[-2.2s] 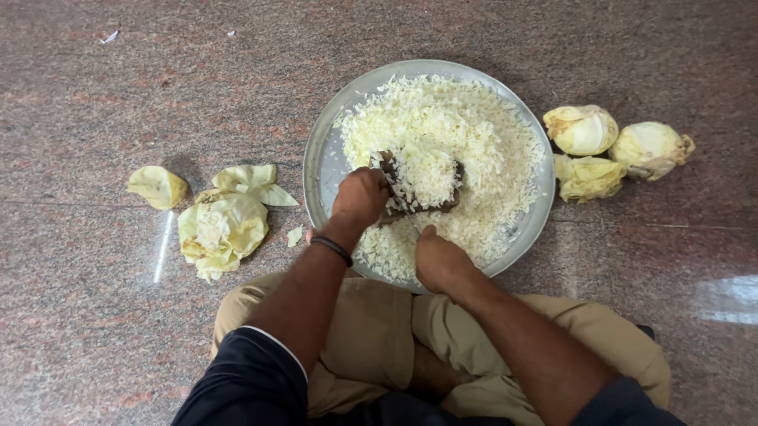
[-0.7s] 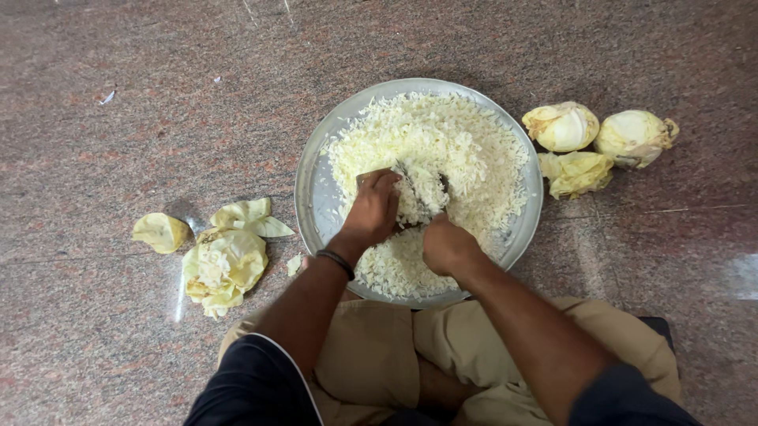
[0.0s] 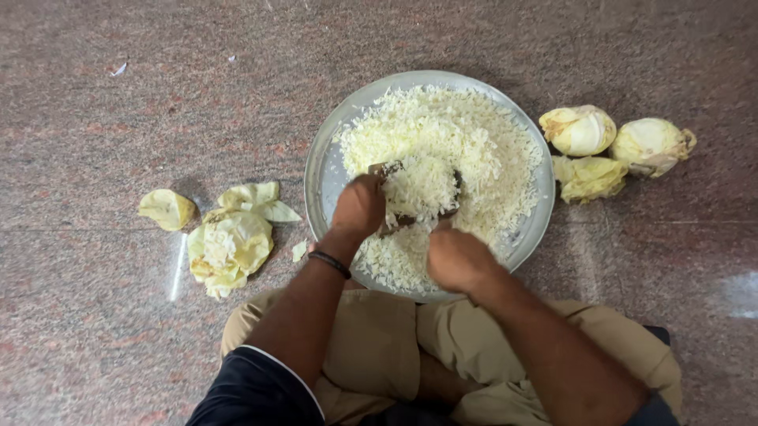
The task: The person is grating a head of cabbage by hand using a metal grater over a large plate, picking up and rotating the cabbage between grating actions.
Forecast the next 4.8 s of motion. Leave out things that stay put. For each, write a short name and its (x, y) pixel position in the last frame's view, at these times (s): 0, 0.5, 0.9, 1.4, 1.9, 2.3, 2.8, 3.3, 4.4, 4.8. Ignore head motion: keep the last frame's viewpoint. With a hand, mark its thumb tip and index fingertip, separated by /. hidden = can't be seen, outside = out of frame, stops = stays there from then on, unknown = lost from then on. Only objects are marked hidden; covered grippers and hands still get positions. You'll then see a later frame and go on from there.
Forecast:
knife with wooden handle: (443, 220) (424, 211) (411, 219) (411, 226) (409, 229) (473, 191) (442, 217) (432, 220) (425, 229) (416, 236)
left hand: (376, 194)/(380, 191) (404, 208)/(384, 189) (389, 209)/(383, 197) (380, 209)/(381, 204) (384, 212)/(382, 212) (351, 237)/(343, 235) (353, 226)/(343, 222) (344, 193)/(338, 195) (391, 205)/(389, 202) (386, 201)/(384, 202)
right hand: (449, 258)/(453, 231) (436, 245)/(452, 231) (429, 253)/(435, 236) (418, 248)/(429, 238) (406, 248)/(415, 258) (472, 216)/(489, 217) (442, 241)/(457, 239) (429, 237)/(445, 231) (428, 261)/(439, 246) (425, 260)/(436, 249)

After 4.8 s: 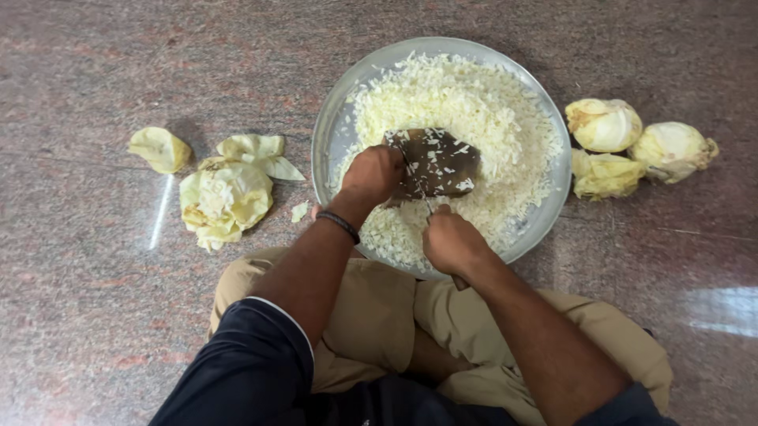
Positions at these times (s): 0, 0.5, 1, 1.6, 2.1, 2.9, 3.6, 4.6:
knife with wooden handle: (428, 205) (443, 196) (475, 181) (528, 175) (547, 132) (467, 174) (472, 165) (528, 202)
left hand: (400, 165)/(398, 165) (335, 171)/(322, 173) (363, 180)/(346, 196) (417, 177)/(405, 172) (500, 129)/(500, 87) (359, 122)/(354, 114) (390, 184)/(386, 184) (450, 125)/(429, 87)
right hand: (434, 230)/(446, 221) (438, 218)/(456, 208) (466, 200)/(470, 213) (522, 193)/(530, 197) (533, 152)/(531, 158) (472, 190)/(474, 201) (473, 190)/(477, 197) (522, 216)/(522, 231)

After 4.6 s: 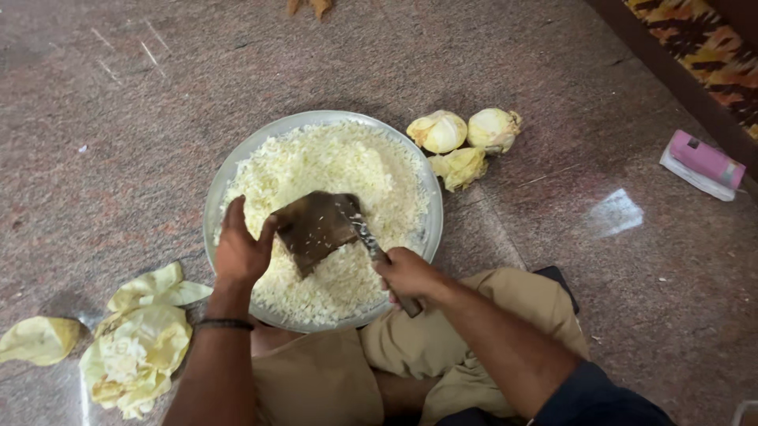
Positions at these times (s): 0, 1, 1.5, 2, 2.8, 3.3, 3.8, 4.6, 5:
knife with wooden handle: (374, 250) (334, 264) (316, 270) (352, 239) (337, 216) (326, 228) (318, 233) (318, 239) (328, 258)
pale cabbage head: (438, 131) (412, 147) (293, 118) (271, 247) (280, 226) (287, 228) (286, 229) (285, 233) (281, 229)
cabbage stem trimming: hidden hidden hidden hidden hidden hidden (299, 195) (302, 198) (319, 216)
left hand: (273, 221)/(239, 196) (439, 161)/(406, 124) (300, 126)/(289, 111) (290, 286)/(254, 226) (306, 255)/(246, 193) (304, 254)/(256, 205) stops
right hand: (375, 265)/(383, 276) (335, 283)/(342, 286) (327, 288)/(337, 285) (361, 258)/(372, 247) (334, 251)/(346, 246) (334, 256)/(343, 248) (328, 262)/(340, 250) (329, 269)/(344, 270) (327, 278)/(342, 269)

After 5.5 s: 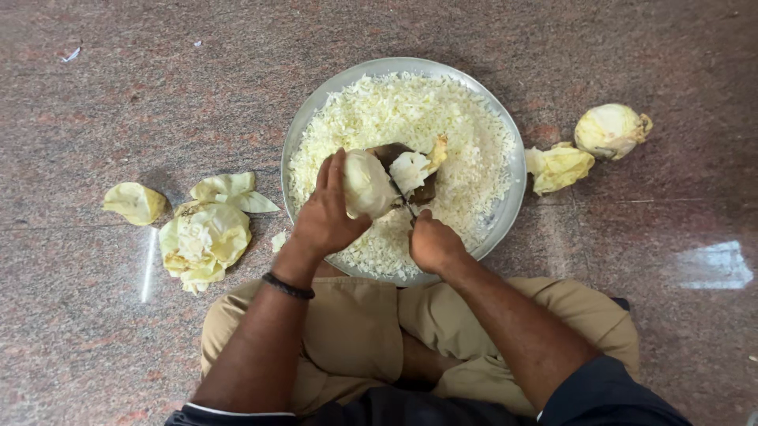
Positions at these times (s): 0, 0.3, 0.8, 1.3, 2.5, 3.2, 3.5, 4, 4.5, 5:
knife with wooden handle: (407, 206) (406, 208) (413, 213) (489, 158) (449, 180) stops
pale cabbage head: (364, 185) (350, 191) (315, 166) (317, 156) (171, 177) (55, 185) (60, 180) (67, 182) (79, 167) (199, 154)
cabbage stem trimming: (416, 168) (416, 168) (416, 168) (416, 168) (229, 220) hidden hidden hidden hidden (194, 192)
yellowish cabbage leaf: hidden hidden (368, 184) (368, 184) hidden (292, 204) (293, 177) (294, 186) (154, 184) (154, 184)
left hand: (376, 215)/(332, 146) (364, 178)/(312, 166) (289, 164)/(311, 152) (294, 157)/(326, 135) (206, 176)/(235, 129) (131, 184)/(139, 138) (127, 182)/(137, 141) (128, 183)/(147, 140) (137, 168)/(156, 131) (199, 123)/(210, 110)
right hand: (412, 233)/(429, 222) (414, 233)/(428, 225) (415, 229)/(429, 223) (480, 181)/(495, 180) (283, 133)/(279, 134) (288, 179)/(295, 157) (314, 196)/(311, 173) (286, 162)/(301, 162) (228, 141)/(228, 136) (279, 110)/(266, 102)

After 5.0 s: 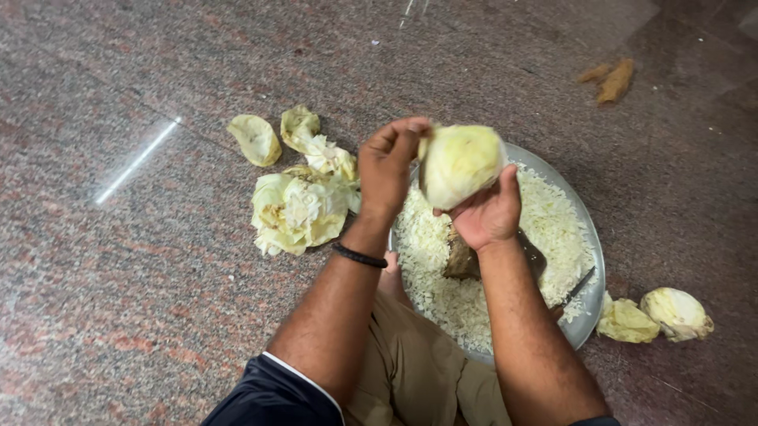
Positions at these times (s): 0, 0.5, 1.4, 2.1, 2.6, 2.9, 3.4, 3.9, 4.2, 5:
knife with wooden handle: (566, 301) (566, 301) (566, 301) (542, 307) (558, 310) (566, 311) (580, 281) (527, 272) (510, 282) (498, 279)
pale cabbage head: (462, 166) (484, 168) (500, 240) (542, 260) (542, 260) (542, 260) (542, 260) (522, 252) (523, 250) (510, 242)
pale cabbage leaf: (429, 154) (437, 203) (300, 252) stops
left hand: (416, 123)/(427, 118) (456, 158)/(446, 179) (479, 254)/(459, 191) (432, 215)/(416, 204) (395, 187)/(386, 175) (401, 182)/(383, 165) (481, 229)/(476, 204) (489, 255)/(486, 221) (493, 254)/(489, 220) (503, 262)/(479, 200)
right hand: (518, 170)/(468, 143) (514, 177)/(494, 164) (513, 295)/(521, 268) (495, 317)/(494, 328) (516, 320)/(516, 326) (524, 321)/(527, 328) (534, 290)/(523, 296) (486, 291)/(493, 301) (478, 301)/(480, 306) (474, 295)/(474, 292)

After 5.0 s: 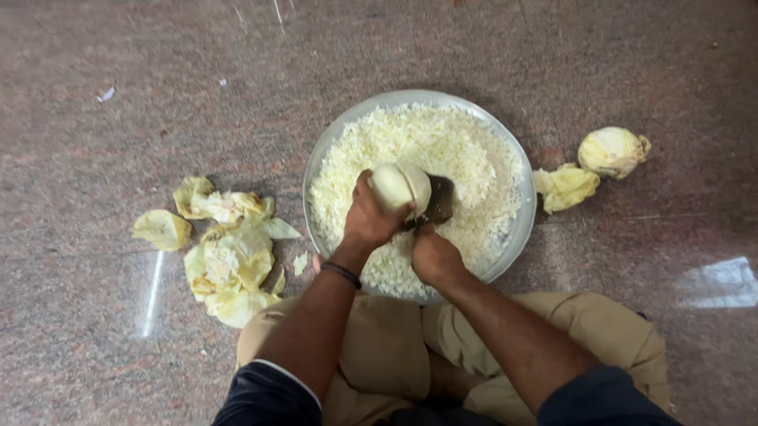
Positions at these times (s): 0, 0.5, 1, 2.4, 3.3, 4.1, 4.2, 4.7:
knife with wooden handle: (416, 225) (432, 226) (466, 206) (429, 233) (414, 227) (452, 229) stops
pale cabbage head: (398, 191) (338, 203) (331, 205) stops
cut cabbage wedge: (418, 187) (418, 187) (411, 197) (402, 205) (411, 197) stops
left hand: (413, 207)/(363, 169) (358, 224)/(325, 182) (386, 196)/(402, 182) (397, 219)/(381, 192) (405, 228)/(382, 184) (345, 253)/(323, 227) (345, 251)/(325, 228) (347, 243)/(333, 228)
right hand: (425, 244)/(429, 239) (442, 259)/(455, 268) (458, 226)/(472, 231) (437, 261)/(451, 252) (428, 248)/(432, 247) (443, 239)/(448, 252) (443, 236)/(447, 247) (443, 235)/(447, 245)

